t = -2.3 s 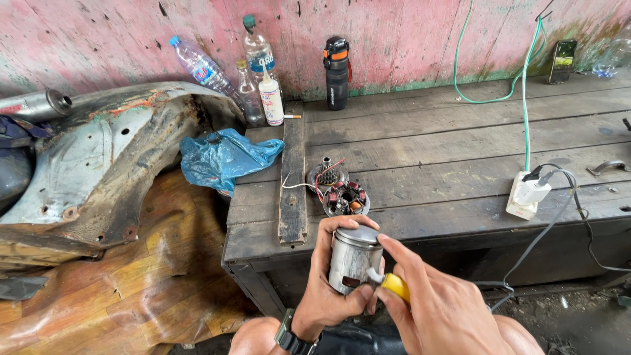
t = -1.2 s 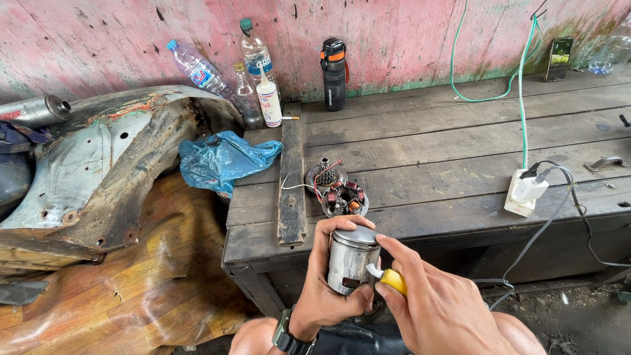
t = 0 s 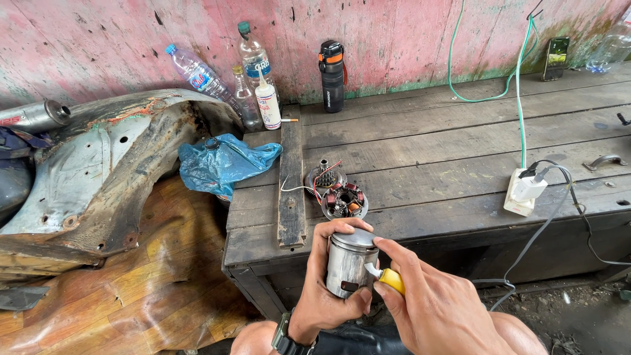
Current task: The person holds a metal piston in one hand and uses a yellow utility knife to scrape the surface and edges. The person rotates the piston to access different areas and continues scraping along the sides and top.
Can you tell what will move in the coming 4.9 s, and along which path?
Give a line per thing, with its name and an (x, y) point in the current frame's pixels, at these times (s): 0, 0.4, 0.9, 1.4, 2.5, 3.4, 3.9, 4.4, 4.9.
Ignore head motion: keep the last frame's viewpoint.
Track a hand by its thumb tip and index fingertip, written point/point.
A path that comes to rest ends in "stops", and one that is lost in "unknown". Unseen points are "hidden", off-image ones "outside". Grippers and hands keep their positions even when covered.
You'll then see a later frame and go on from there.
silver metal piston: (352, 262) (352, 263) (343, 239) (338, 238) (338, 256) (333, 339) outside outside outside
yellow utility knife: (390, 280) (389, 282) (403, 242) (398, 243) (400, 275) (380, 323) outside outside outside
left hand: (370, 288)/(352, 235) (368, 287)/(350, 235) (368, 254)/(331, 198) (373, 258)/(335, 207) (345, 281)/(327, 216) outside/(322, 305) outside outside outside
right hand: (383, 289)/(384, 242) (380, 291)/(384, 238) (388, 239)/(383, 225) (386, 247)/(381, 211) (394, 279)/(385, 236) (373, 337)/(362, 271) outside/(342, 315) outside outside

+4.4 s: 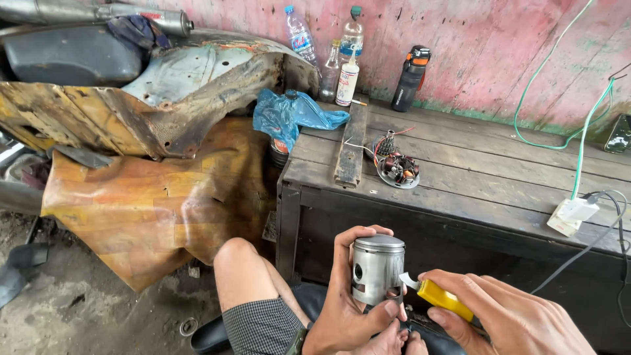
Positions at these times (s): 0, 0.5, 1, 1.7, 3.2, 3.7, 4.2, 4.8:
silver metal piston: (378, 270) (393, 282) (390, 284) (392, 285) (386, 285) stops
yellow utility knife: (441, 298) (436, 334) (435, 337) (433, 337) (428, 329) stops
left hand: (396, 298)/(376, 237) (413, 320)/(386, 245) (410, 323)/(385, 248) (412, 322)/(389, 249) (407, 318)/(383, 250) (403, 312)/(381, 250) (405, 317)/(382, 250) (407, 316)/(384, 251)
right hand: (437, 313)/(429, 273) (446, 326)/(437, 312) (440, 343)/(434, 312) (438, 342)/(432, 309) (426, 317)/(430, 306) (427, 319)/(427, 297) (424, 320)/(427, 302) (428, 323)/(424, 298)

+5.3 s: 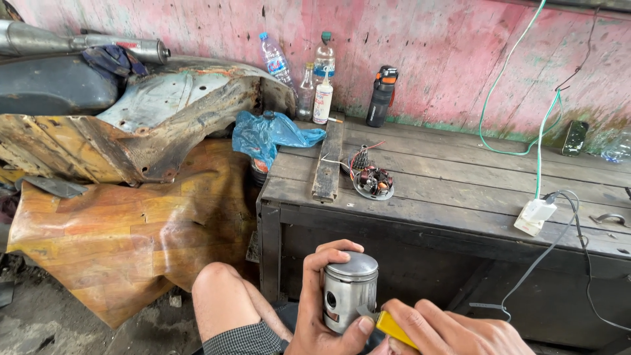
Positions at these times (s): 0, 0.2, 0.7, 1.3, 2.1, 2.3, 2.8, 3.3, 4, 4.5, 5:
right hand: (387, 334)/(393, 301) (398, 328)/(394, 299) (404, 324)/(398, 302) (403, 326)/(397, 300) (399, 331)/(395, 302) (404, 321)/(396, 296) (407, 319)/(397, 297) (405, 325)/(397, 300) stops

